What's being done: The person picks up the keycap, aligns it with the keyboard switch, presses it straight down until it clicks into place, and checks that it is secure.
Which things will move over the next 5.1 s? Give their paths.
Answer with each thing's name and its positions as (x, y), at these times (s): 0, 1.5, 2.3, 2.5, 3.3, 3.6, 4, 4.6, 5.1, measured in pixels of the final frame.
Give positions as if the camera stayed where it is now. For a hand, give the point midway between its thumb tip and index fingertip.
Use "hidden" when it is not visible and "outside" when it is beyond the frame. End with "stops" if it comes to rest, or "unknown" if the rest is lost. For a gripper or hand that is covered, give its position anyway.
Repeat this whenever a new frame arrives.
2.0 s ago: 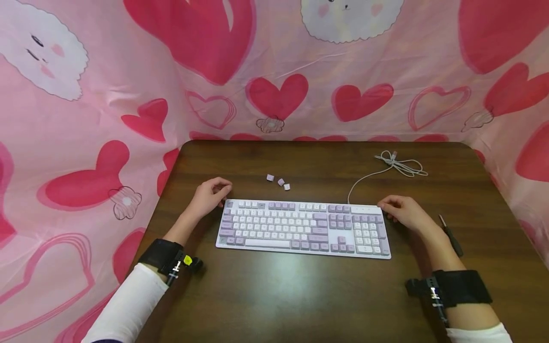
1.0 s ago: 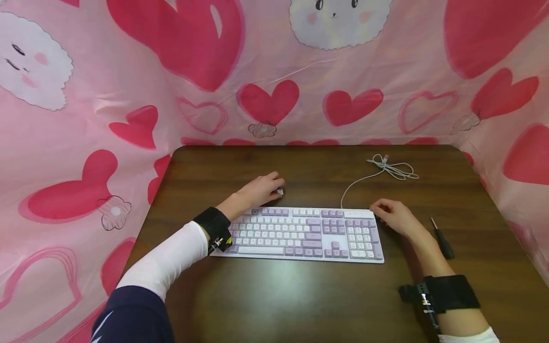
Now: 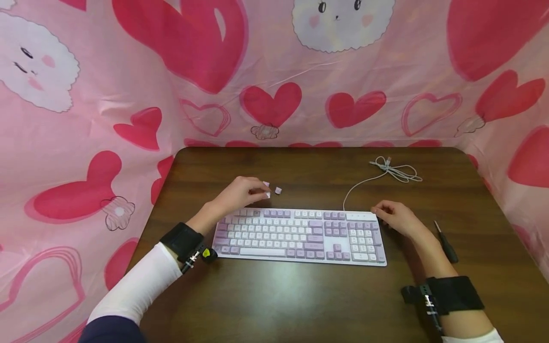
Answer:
white keycap: (268, 194) (256, 211) stops
purple keycap: (267, 184) (267, 184) (267, 184) (267, 184) (267, 184) (266, 184) (265, 185) (259, 189) (229, 214)
left hand: (268, 197) (259, 217) (259, 217) (259, 217) (262, 190) (269, 187) (267, 189) (261, 191) (230, 221)

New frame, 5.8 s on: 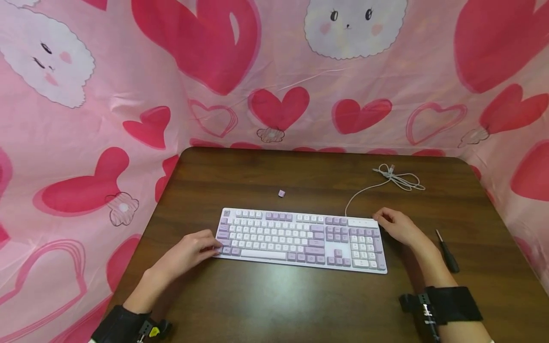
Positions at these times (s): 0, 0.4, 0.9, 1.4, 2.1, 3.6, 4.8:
purple keycap: (281, 193) (281, 193) (281, 193) (281, 193) (281, 193) (282, 193) (261, 191)
left hand: (219, 255) (218, 257) (219, 258) (218, 256) (218, 257) (277, 196) (261, 193)

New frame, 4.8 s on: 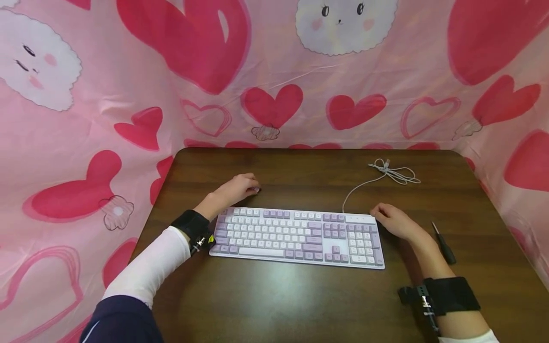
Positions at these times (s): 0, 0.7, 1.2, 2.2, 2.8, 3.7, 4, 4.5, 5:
purple keycap: (257, 190) (221, 204) (224, 210) stops
left hand: (258, 192) (221, 205) (223, 213) (223, 212) (223, 212) (222, 211) (223, 208) stops

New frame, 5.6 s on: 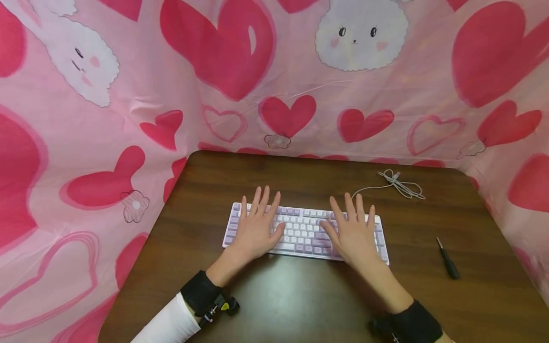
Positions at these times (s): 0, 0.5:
right hand: (329, 212) (315, 219)

